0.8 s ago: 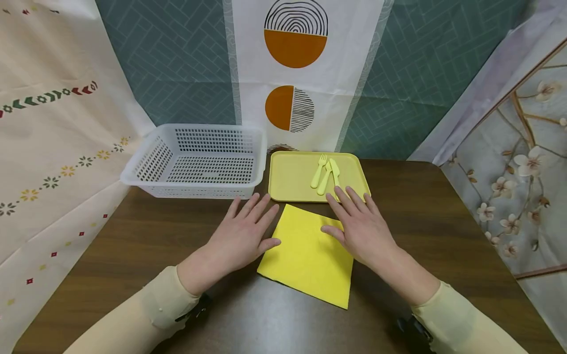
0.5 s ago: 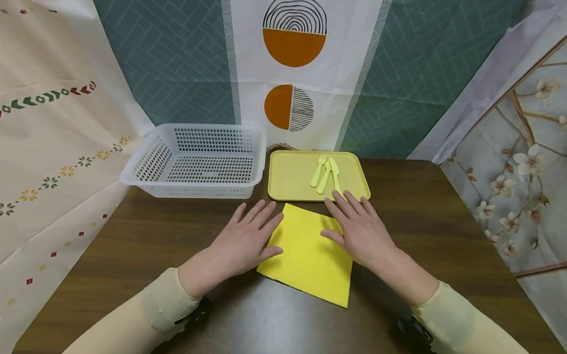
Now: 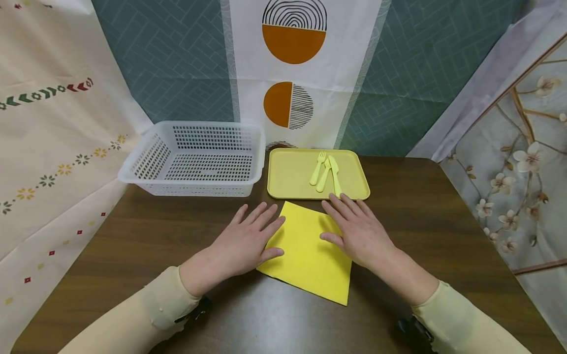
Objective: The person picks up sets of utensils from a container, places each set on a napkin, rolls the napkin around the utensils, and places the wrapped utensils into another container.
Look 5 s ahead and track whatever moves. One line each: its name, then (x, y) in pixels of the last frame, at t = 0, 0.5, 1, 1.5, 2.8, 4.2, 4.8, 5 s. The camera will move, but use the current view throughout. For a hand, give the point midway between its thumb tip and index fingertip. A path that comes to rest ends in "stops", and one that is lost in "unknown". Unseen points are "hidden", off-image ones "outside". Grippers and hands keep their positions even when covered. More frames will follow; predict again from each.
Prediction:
right hand: (321, 220) (323, 228) (322, 238) (320, 243) (322, 250) (323, 256) (325, 260) (326, 261)

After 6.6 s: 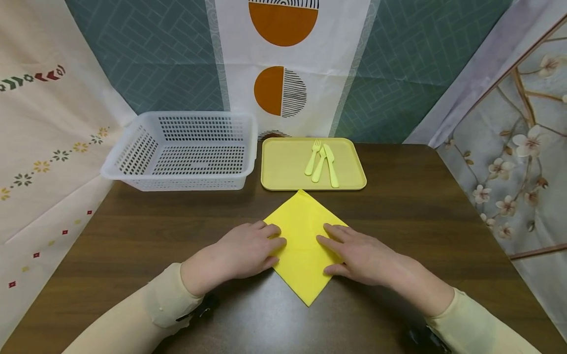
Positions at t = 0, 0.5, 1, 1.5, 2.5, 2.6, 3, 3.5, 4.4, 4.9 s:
right hand: (319, 256) (320, 252) (321, 236) (325, 218) (319, 189) (319, 188) (319, 180) (316, 173) (313, 161) (313, 165)

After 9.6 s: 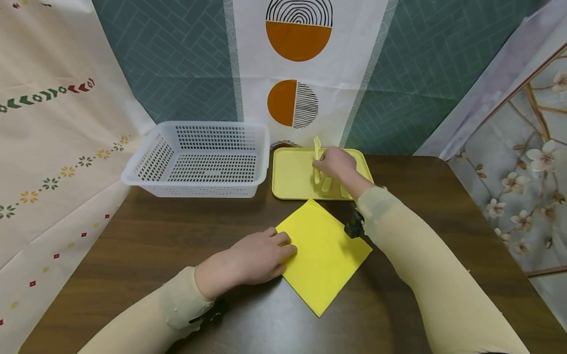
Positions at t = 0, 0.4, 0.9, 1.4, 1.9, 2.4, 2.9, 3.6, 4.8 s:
pale yellow plastic fork: (317, 160) (317, 163) (315, 174) (316, 189) (317, 201) (312, 221) (309, 227) stops
right hand: (319, 165) (319, 169) (317, 180) (315, 198) (316, 211) (312, 230) (309, 235) (308, 239) (312, 237)

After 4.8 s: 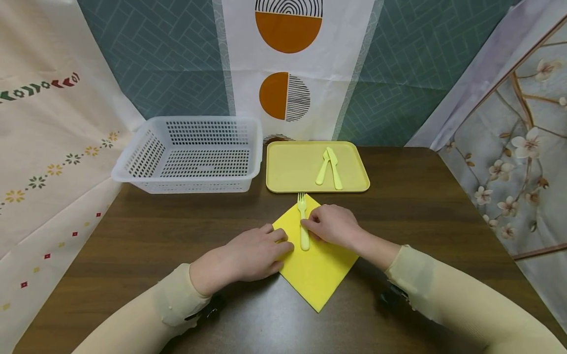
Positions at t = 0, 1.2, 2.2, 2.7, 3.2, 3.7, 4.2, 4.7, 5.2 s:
right hand: (307, 229) (303, 236) (301, 235) (301, 234) (301, 234) (303, 228) (307, 220) (310, 208) (313, 194)

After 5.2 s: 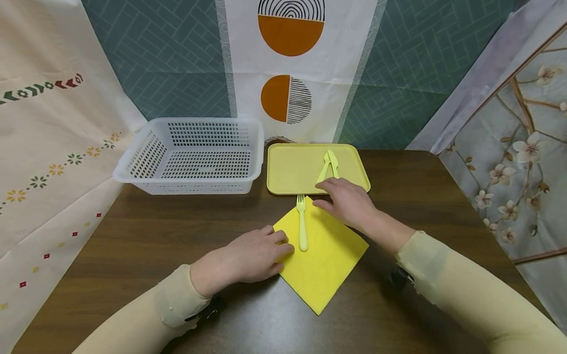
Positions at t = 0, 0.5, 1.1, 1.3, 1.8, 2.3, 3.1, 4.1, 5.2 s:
pale yellow plastic knife: (336, 170) (336, 170) (336, 170) (336, 170) (336, 170) (336, 170) (336, 170) (328, 155) (327, 156)
right hand: (314, 196) (317, 185) (320, 175) (320, 173) (319, 168) (319, 166) (318, 167) (316, 173) (315, 175)

